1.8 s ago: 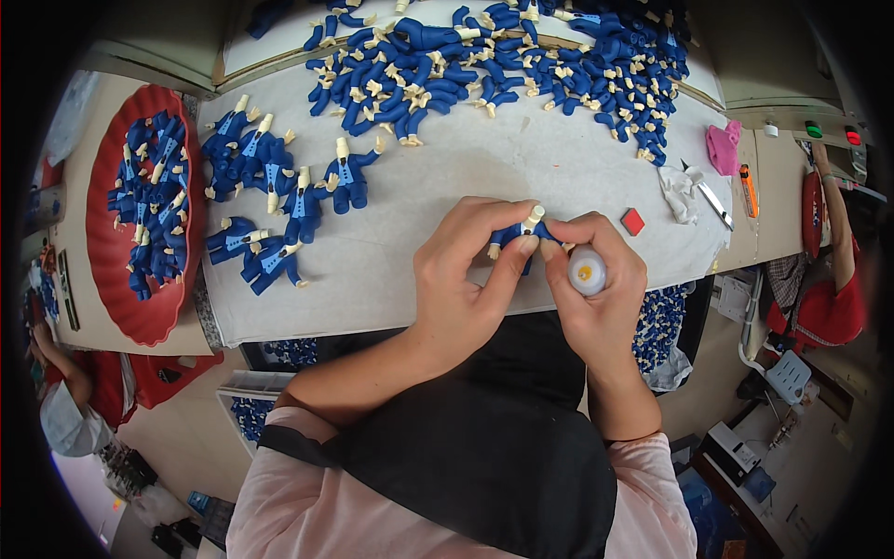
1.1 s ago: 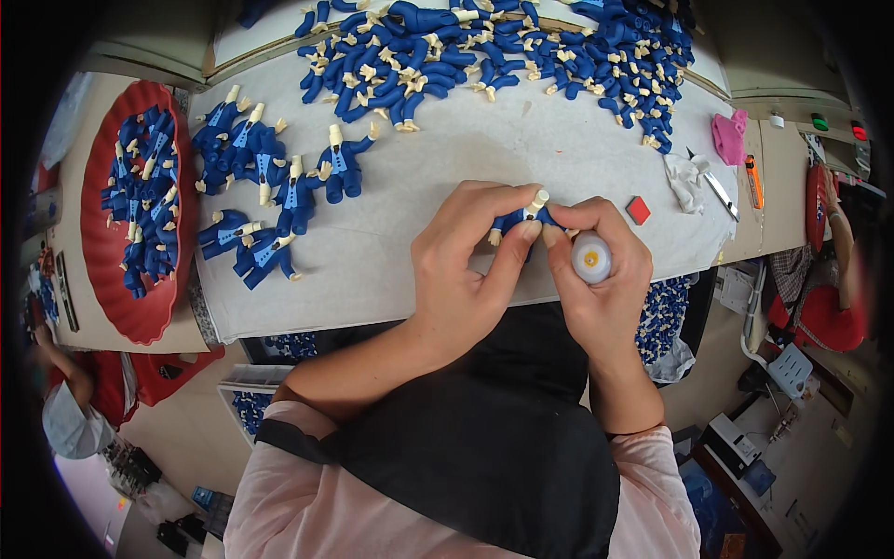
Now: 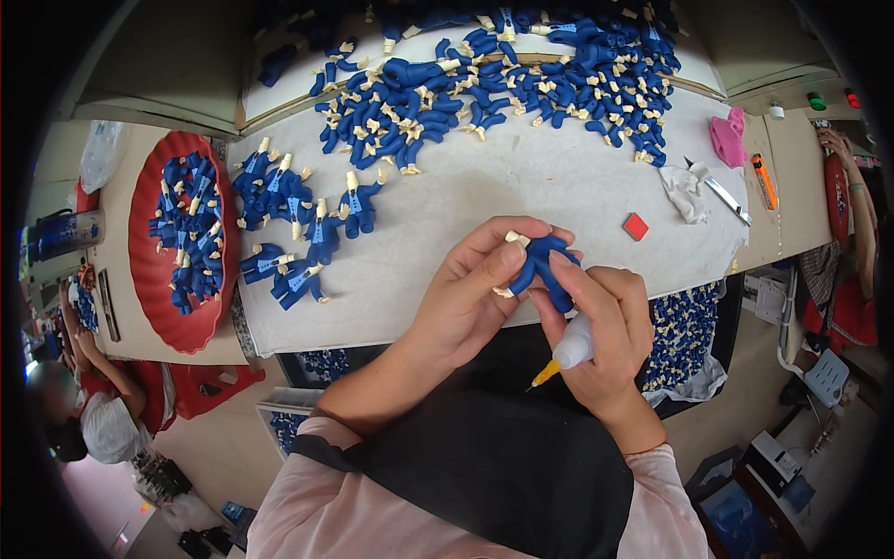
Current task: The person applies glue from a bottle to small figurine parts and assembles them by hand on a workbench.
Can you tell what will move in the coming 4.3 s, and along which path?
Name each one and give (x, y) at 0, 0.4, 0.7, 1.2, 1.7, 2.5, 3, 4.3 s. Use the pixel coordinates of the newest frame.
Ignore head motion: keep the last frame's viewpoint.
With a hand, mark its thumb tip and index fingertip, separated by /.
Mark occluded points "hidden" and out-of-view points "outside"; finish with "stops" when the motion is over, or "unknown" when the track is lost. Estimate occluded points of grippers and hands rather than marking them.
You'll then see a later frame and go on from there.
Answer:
glue bottle with yellow nozzle: (574, 344) (574, 345) (599, 331) (593, 337) (588, 309) (612, 318) (617, 314) (620, 329)
blue figurine with arms: (542, 266) (542, 271) (557, 275) (561, 281) (548, 264) (543, 281) (559, 277) (573, 275)
left hand: (513, 244)/(546, 225) (518, 248)/(546, 241) (534, 259)/(552, 244) (528, 248)/(563, 251) (545, 271)/(540, 201) (517, 245)/(576, 240) (531, 262)/(552, 214) (555, 269)/(580, 230)
right hand: (541, 292)/(557, 260) (545, 296)/(552, 264) (546, 290)/(565, 269) (548, 290)/(570, 275) (531, 291)/(566, 248) (544, 327)/(593, 263) (550, 320)/(588, 259) (552, 322)/(587, 264)

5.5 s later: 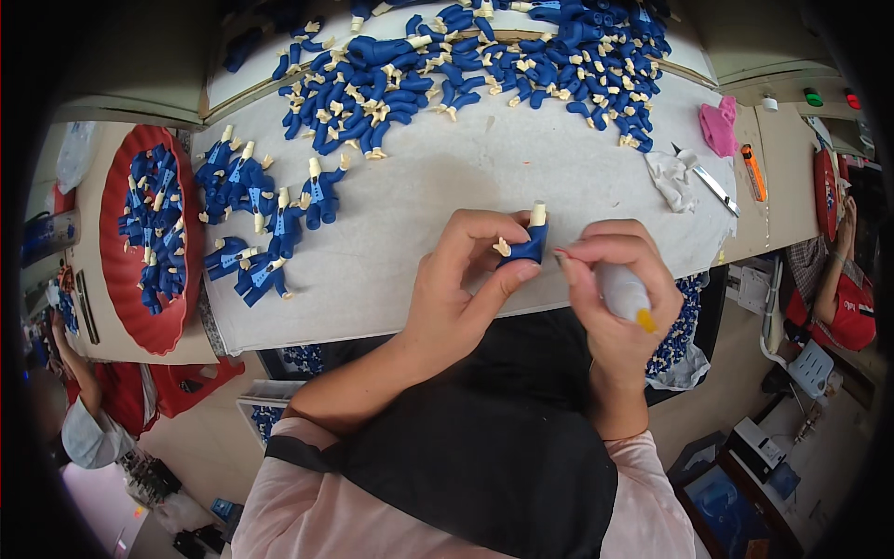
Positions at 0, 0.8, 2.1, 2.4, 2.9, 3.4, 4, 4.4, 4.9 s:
glue bottle with yellow nozzle: (624, 292) (612, 285) (595, 276) (590, 284) (597, 279) (587, 293) (610, 286) (608, 280) (594, 278)
left hand: (529, 270)/(517, 231) (538, 267)/(538, 198) (529, 270)/(544, 203) (535, 271)/(549, 205) (534, 273)/(550, 207) (532, 271)/(549, 206) (527, 269)/(530, 198) (528, 270)/(538, 204) (532, 266)/(536, 204)
right hand: (564, 259)/(578, 244) (556, 242)/(570, 233) (547, 259)/(564, 237) (549, 262)/(566, 241) (551, 258)/(568, 240) (548, 259)/(566, 240) (561, 251)/(577, 242) (554, 247)/(566, 236) (543, 248)/(558, 238)

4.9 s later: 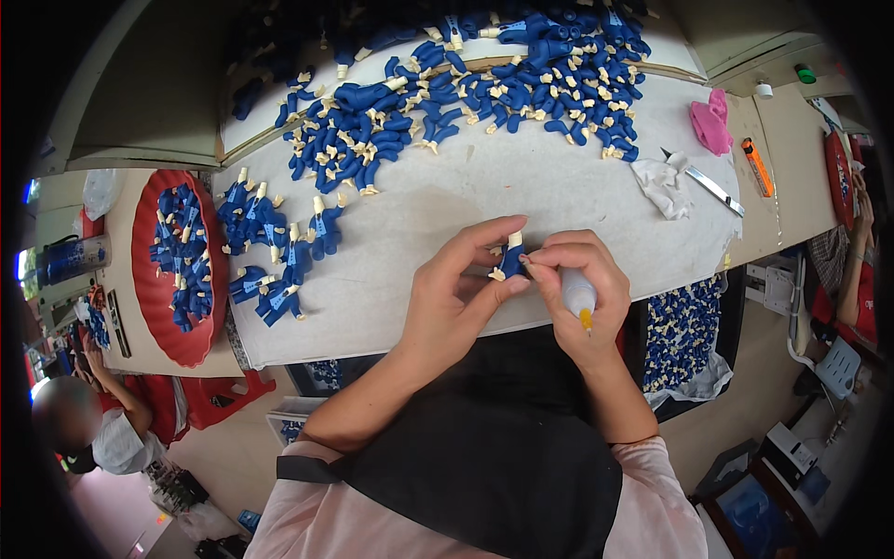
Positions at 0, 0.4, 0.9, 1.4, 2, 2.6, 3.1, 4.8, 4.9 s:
glue bottle with yellow nozzle: (578, 293) (574, 304) (576, 299) (578, 298) (570, 308) (636, 281) (629, 266) (639, 280) (641, 285)
blue figurine with arms: (511, 260) (512, 264) (515, 262) (517, 261) (515, 262) (494, 273) (491, 274) (498, 283) (499, 280)
left hand: (520, 285)/(519, 225) (520, 286)/(521, 226) (521, 286)/(518, 227) (520, 286)/(521, 226) (519, 285)/(518, 224) (499, 295)/(500, 219) (502, 295)/(497, 226) (511, 301)/(515, 231) (511, 297)/(516, 230)
right hand: (528, 268)/(539, 257) (530, 271)/(539, 258) (531, 267)/(543, 256) (531, 269)/(541, 261) (533, 271)/(542, 260) (604, 259)/(614, 237) (595, 257)/(597, 240) (606, 258)/(611, 247) (599, 265)/(608, 248)

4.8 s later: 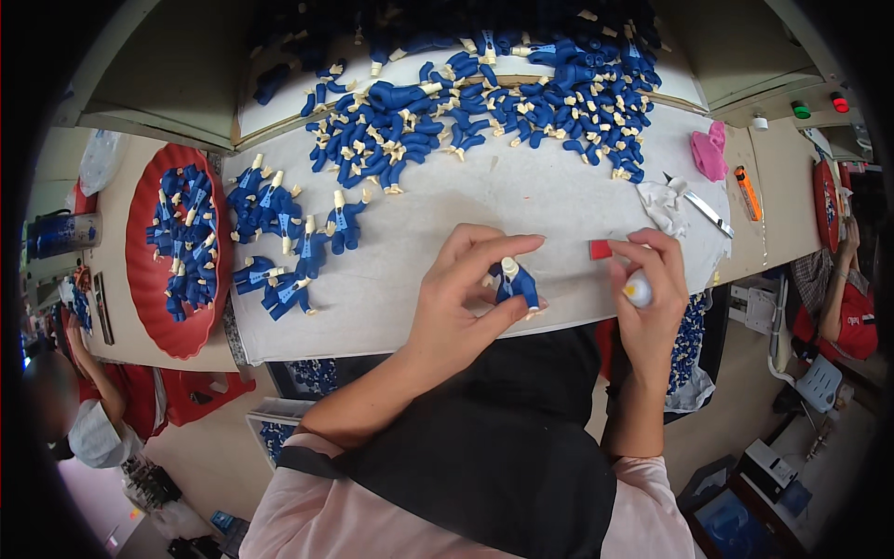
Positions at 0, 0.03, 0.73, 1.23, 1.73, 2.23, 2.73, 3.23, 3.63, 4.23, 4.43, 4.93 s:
glue bottle with yellow nozzle: (638, 289) (641, 293) (591, 313) (618, 297) (616, 292) (618, 288) (679, 331) (622, 382) (615, 384) stops
blue figurine with arms: (515, 284) (516, 281) (535, 286) (357, 276) (326, 260) stops
blue figurine body: (397, 96) (397, 96) (397, 96) (397, 96) (397, 96) (405, 69) (512, 253) (542, 289) (542, 290) (541, 288) (541, 287) (535, 277)
left hand: (523, 303)/(535, 236) (523, 299)/(535, 235) (528, 301)/(541, 261) (375, 251)/(361, 242) (343, 165)/(340, 140) (401, 86)/(402, 64) (497, 249)/(524, 216) (516, 278)/(548, 248) (519, 285)/(545, 252) unknown
right hand: (609, 268)/(614, 257) (604, 274)/(613, 258) (550, 295)/(556, 278) (577, 283)/(586, 256) (574, 285)/(593, 243) (601, 300)/(629, 247) (664, 346)/(695, 312) (569, 396)/(650, 371) (561, 395)/(644, 377) (559, 389)/(642, 377) stops

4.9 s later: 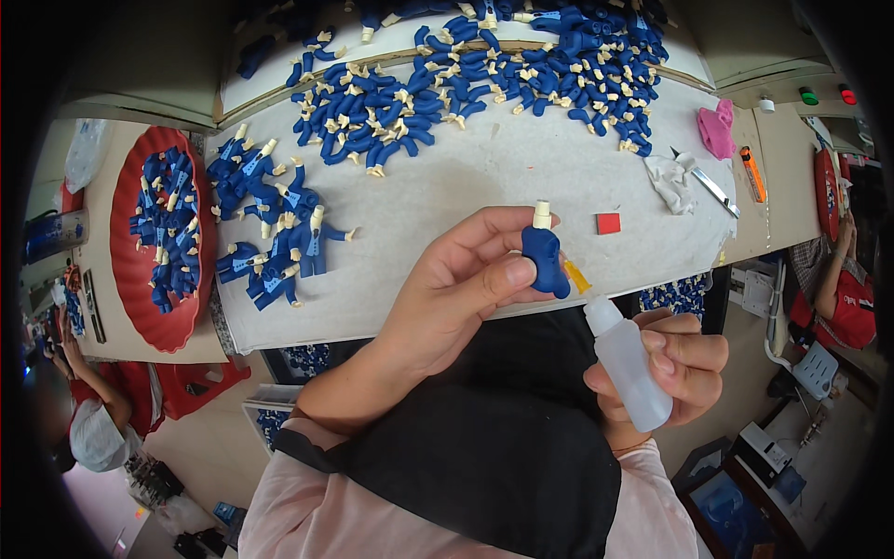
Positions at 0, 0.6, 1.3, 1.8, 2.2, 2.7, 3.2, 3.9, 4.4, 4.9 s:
glue bottle with yellow nozzle: (629, 368) (624, 365) (623, 362) (613, 365) (617, 358) (622, 356) (634, 349) (603, 131) (647, 259) (629, 307)
blue figurine body: (543, 256) (538, 252) (538, 248) (536, 248) (545, 259) (550, 269) (540, 255) (533, 246) (528, 240) (536, 252)
small blue figurine arm: hidden hidden hidden hidden hidden hidden hidden hidden (576, 233) (561, 253)
left hand: (530, 260)/(544, 216) (523, 262)/(536, 212) (521, 255)/(535, 205) (519, 252)/(534, 206) (525, 249)/(553, 219) (529, 256)/(557, 228) (525, 249)/(546, 215) unknown
right hand: (568, 376)/(656, 363) (564, 372)/(649, 361) (565, 368)/(648, 355) (554, 378)/(634, 355) (561, 368)/(639, 346) (566, 366)/(646, 344) (588, 366)/(664, 334) (597, 135)/(601, 114) (576, 251)/(587, 231) (564, 270)/(575, 252)

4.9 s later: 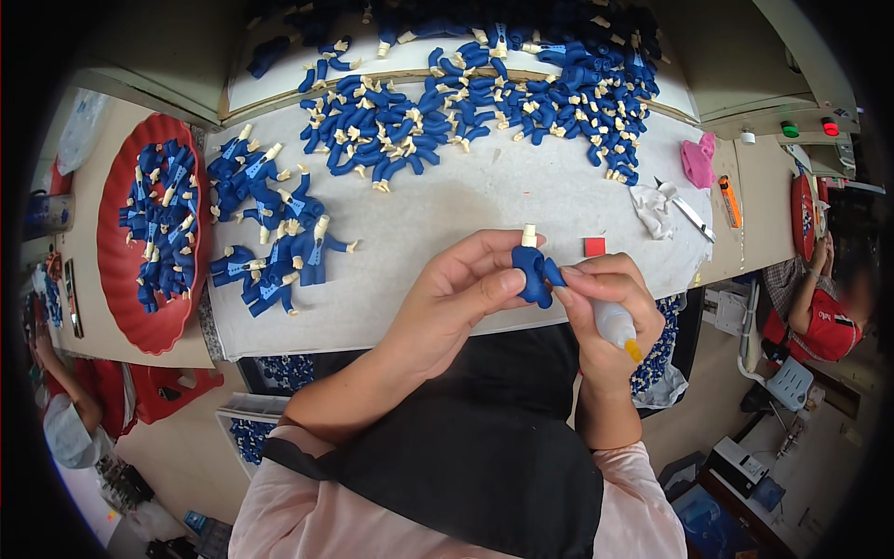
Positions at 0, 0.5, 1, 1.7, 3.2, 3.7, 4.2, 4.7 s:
glue bottle with yellow nozzle: (615, 323) (603, 330) (598, 358) (569, 362) (560, 367) (541, 379) (651, 313) (622, 280)
blue figurine body: (531, 271) (530, 272) (534, 281) (523, 275) (523, 278) (518, 281) (529, 293) (529, 293)
small blue figurine arm: (553, 273) (545, 273) (545, 288) (529, 285) (520, 289) (510, 292) (513, 292) (518, 301)
left hand: (517, 276)/(534, 239) (519, 278)/(533, 240) (523, 297)/(535, 245) (514, 296)/(523, 241) (525, 312)/(533, 240) (510, 280)/(534, 248) (499, 267)/(544, 264) (508, 280)/(541, 264)
right hand: (555, 288)/(567, 272) (550, 286)/(563, 272) (554, 298)/(563, 285) (543, 298)/(553, 290) (539, 314)/(545, 291) (531, 328)/(538, 308) (614, 283)/(636, 273) (601, 267)/(607, 238)

